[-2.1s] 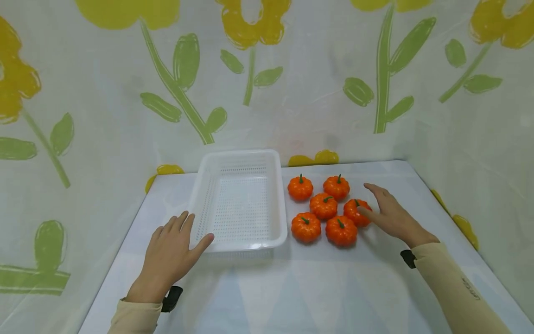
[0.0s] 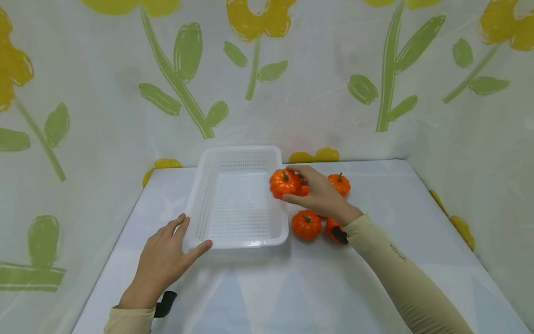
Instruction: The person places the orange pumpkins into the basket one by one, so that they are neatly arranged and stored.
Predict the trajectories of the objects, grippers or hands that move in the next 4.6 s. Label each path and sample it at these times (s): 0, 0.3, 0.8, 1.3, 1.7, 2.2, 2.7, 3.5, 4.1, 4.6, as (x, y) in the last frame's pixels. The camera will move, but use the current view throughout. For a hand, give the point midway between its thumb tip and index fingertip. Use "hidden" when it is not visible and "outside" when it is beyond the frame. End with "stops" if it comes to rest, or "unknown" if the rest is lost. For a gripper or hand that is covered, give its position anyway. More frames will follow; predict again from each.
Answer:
small orange pumpkin: (285, 184) (254, 186) (224, 199) (218, 205) (214, 221) (217, 222) stops
right hand: (283, 184) (250, 185) (221, 199) (215, 206) (212, 221) (214, 222) (213, 223) (221, 206) (289, 200) (333, 214)

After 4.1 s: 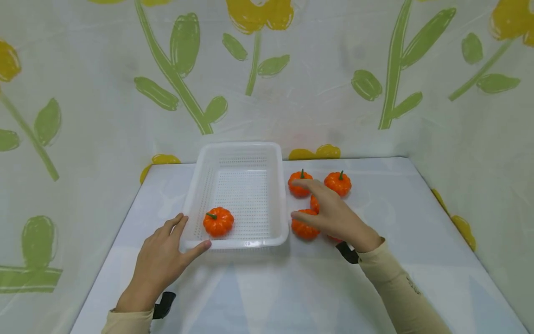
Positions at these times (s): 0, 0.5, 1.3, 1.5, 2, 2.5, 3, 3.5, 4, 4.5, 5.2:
small orange pumpkin: (343, 230) (343, 230) (341, 228) (341, 228) (341, 228) (344, 226) (353, 218) (345, 208) (334, 204) (326, 201) (285, 188)
right hand: (290, 201) (334, 214) (340, 225) (340, 227) (339, 227) (343, 224) (352, 217) (344, 208) (333, 204) (325, 201) (283, 189)

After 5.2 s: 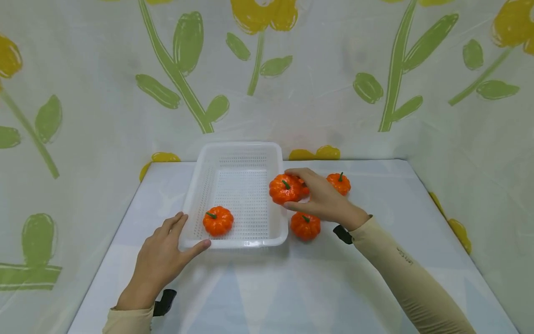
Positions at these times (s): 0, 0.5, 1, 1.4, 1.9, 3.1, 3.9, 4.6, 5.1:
small orange pumpkin: (285, 189) (260, 193) (249, 208) (247, 217) stops
right hand: (283, 190) (256, 193) (245, 208) (244, 218) (243, 221) (250, 208) (306, 218) (304, 227) (303, 229)

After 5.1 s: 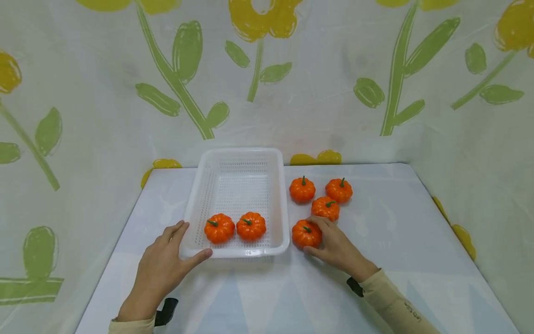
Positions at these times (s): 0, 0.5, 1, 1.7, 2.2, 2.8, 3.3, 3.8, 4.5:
small orange pumpkin: (306, 234) (307, 232) (308, 219) (292, 196) (271, 185) (248, 180) (230, 182) (225, 187) (225, 198)
right hand: (305, 236) (306, 233) (307, 221) (290, 197) (270, 186) (245, 181) (226, 182) (222, 187) (222, 197)

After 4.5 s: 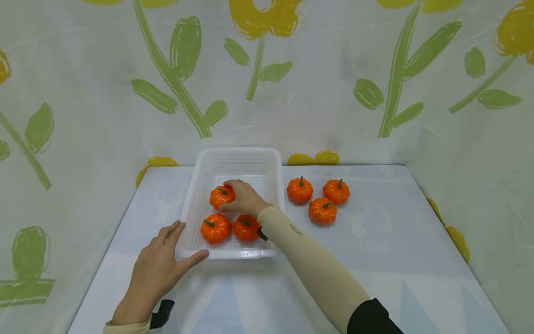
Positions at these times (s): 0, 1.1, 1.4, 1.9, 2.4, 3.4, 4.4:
right hand: (219, 196) (217, 200) (216, 199) (213, 193) (221, 181) (296, 180) (318, 209)

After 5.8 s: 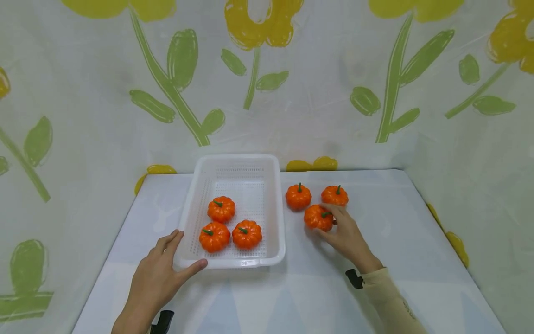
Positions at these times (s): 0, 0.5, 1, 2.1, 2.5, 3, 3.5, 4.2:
small orange pumpkin: (318, 218) (314, 211) (295, 197) (254, 187) (250, 200) (249, 205) stops
right hand: (316, 220) (311, 213) (292, 199) (250, 188) (246, 201) (244, 207) (244, 207) (254, 187)

